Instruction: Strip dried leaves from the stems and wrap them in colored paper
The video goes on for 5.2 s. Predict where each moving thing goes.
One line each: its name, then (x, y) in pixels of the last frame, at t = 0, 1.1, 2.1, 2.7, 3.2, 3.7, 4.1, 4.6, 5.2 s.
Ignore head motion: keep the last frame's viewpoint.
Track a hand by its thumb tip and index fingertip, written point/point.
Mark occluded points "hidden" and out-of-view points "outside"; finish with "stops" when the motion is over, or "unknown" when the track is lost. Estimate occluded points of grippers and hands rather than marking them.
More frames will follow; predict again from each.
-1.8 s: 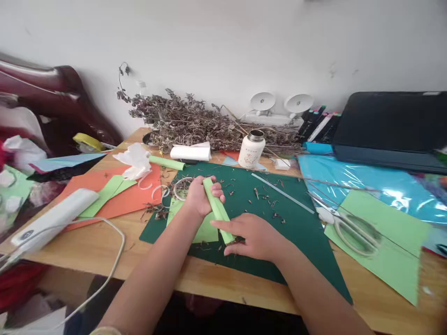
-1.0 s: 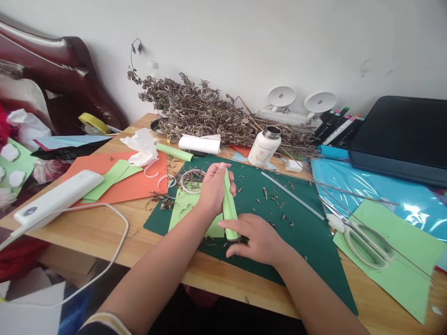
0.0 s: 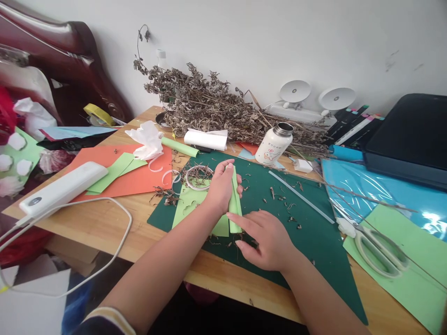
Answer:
green paper roll filled with dried leaves: (234, 200) (236, 201) (235, 198) (233, 197) (234, 197) (233, 197) (234, 193) (257, 181) (263, 197)
left hand: (233, 165)/(235, 161) (231, 166)/(233, 165) (227, 164)/(230, 164) (223, 162)/(226, 163) (223, 163)/(225, 165) (225, 161)/(226, 163) (223, 159)/(225, 161) (224, 153)/(224, 154) (224, 179)/(238, 172)
right hand: (239, 238)/(226, 215) (239, 238)/(231, 209) (246, 224)/(235, 215) (244, 229)/(242, 218) (243, 224)/(240, 216) (240, 226)/(236, 212) (241, 223)/(236, 203) (280, 205)/(272, 191) (298, 206)/(282, 196)

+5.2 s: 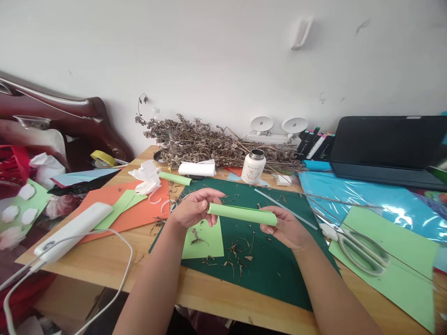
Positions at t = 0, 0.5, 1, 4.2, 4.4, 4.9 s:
green paper roll filled with dried leaves: (242, 214) (243, 212) (245, 209) outside outside outside
left hand: (208, 204)/(221, 196) (211, 205)/(222, 199) (212, 203)/(226, 198) outside outside outside
right hand: (271, 218)/(260, 211) (273, 214)/(261, 208) (271, 211)/(262, 205) outside outside outside

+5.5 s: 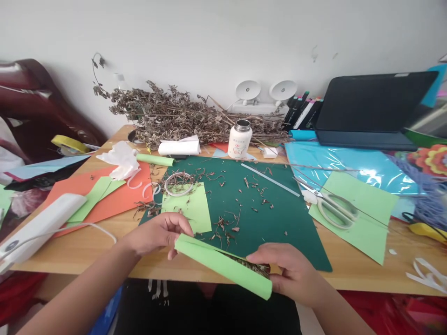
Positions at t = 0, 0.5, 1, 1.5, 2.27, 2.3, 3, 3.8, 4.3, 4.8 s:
green paper roll filled with dried leaves: (223, 265) (217, 223) (212, 241) (209, 250) (208, 245) (207, 245) (208, 242) (206, 240) (207, 237) (207, 232)
left hand: (183, 240)/(189, 237) (225, 227)/(230, 219) (229, 249)/(229, 246) (231, 262)/(223, 255) (219, 252)/(216, 249) (218, 251)/(215, 248) (219, 253)/(215, 247) (216, 244)/(214, 241) (217, 241)/(213, 234) (216, 235)/(215, 231)
right hand: (258, 279)/(245, 259) (245, 248)/(236, 231) (242, 270)/(230, 256) (243, 277)/(234, 268) (241, 268)/(235, 276) (241, 267)/(235, 276) (232, 268)/(229, 271) (236, 265)/(227, 263) (239, 258)/(232, 258) (232, 250)/(233, 259)

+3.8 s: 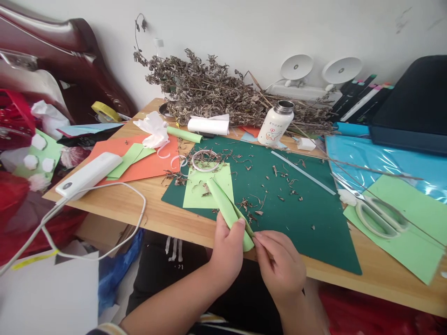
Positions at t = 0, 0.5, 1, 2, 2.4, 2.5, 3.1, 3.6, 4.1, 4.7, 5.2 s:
green paper roll filled with dried leaves: (230, 213) (232, 211) (234, 206) (237, 199) (242, 204) (244, 205) (252, 210) (273, 229) (279, 245) (265, 231) (250, 176)
left hand: (241, 218)/(238, 216) (243, 216)/(239, 209) (244, 210)/(241, 207) (249, 204)/(247, 207) (248, 211)/(248, 207) (248, 211)/(250, 209) (258, 216)/(261, 221) (277, 234)/(281, 233) (282, 253)/(278, 254) (269, 230)/(272, 235) (252, 172)/(255, 180)
right hand: (259, 242)/(253, 237) (264, 235)/(257, 234) (258, 227)/(258, 236) (258, 228)/(260, 229) (257, 238)/(264, 232) (255, 238)/(263, 234) (264, 240)/(266, 229) (271, 220)/(264, 213) (285, 202)/(277, 208) (292, 204)/(274, 182) (257, 221)/(253, 180)

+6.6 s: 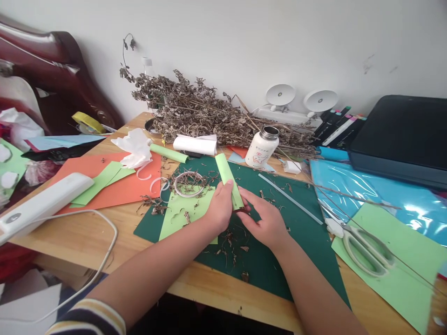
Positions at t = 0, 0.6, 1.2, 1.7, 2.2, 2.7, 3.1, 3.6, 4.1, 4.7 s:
green paper roll filled with dried leaves: (229, 181) (227, 187) (227, 188) (230, 186) (222, 169) (225, 176) (247, 188) (254, 200) (257, 202) (259, 201)
small dried leaf clump: (245, 276) (245, 276) (245, 276) (245, 276) (245, 276) (241, 271) (270, 207) (273, 184) (275, 185) (277, 187)
left hand: (232, 181)/(235, 186) (226, 182)/(236, 188) (226, 183)/(234, 187) (231, 183)/(237, 189) (224, 171)/(227, 175) (233, 175)/(232, 179) (254, 198)/(249, 199) (259, 216)/(248, 212) (262, 219)/(251, 212) (261, 216)/(254, 211)
right hand: (241, 213)/(236, 192) (247, 206)/(244, 207) (248, 206)/(245, 207) (242, 209)/(244, 195) (249, 234)/(247, 220) (245, 275)/(247, 283) (279, 213)/(280, 217) (284, 181)/(287, 179) (280, 185)/(274, 189) (297, 209)/(283, 194)

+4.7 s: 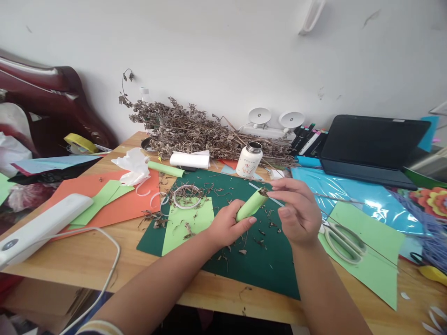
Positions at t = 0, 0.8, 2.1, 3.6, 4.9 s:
green paper roll filled with dried leaves: (251, 206) (229, 196) (218, 194) (258, 209) (257, 210)
left hand: (255, 219)/(249, 215) (235, 192)/(234, 199) (219, 186)/(223, 194) (258, 224)/(249, 224) (254, 223)/(243, 219)
right hand: (280, 207)/(268, 196) (284, 189)/(274, 173) (232, 220)/(228, 207) (278, 201)/(274, 194) (272, 199)/(267, 195)

